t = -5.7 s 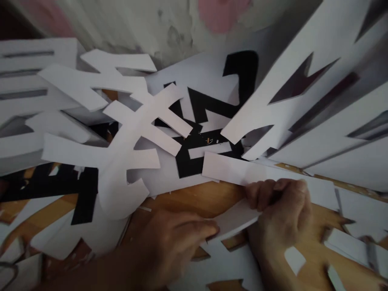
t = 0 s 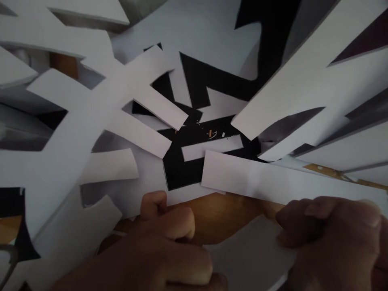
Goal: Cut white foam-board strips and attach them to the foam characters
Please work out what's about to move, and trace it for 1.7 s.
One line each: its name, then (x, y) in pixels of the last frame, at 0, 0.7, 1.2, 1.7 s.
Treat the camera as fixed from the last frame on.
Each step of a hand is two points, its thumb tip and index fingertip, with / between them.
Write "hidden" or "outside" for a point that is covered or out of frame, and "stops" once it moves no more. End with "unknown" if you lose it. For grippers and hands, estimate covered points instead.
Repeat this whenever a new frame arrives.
white foam-board strip: (250, 255) (263, 278) hidden hidden
left hand: (191, 260)/outside (205, 278)/outside unknown
right hand: (339, 201)/(303, 214) outside/(342, 234) unknown

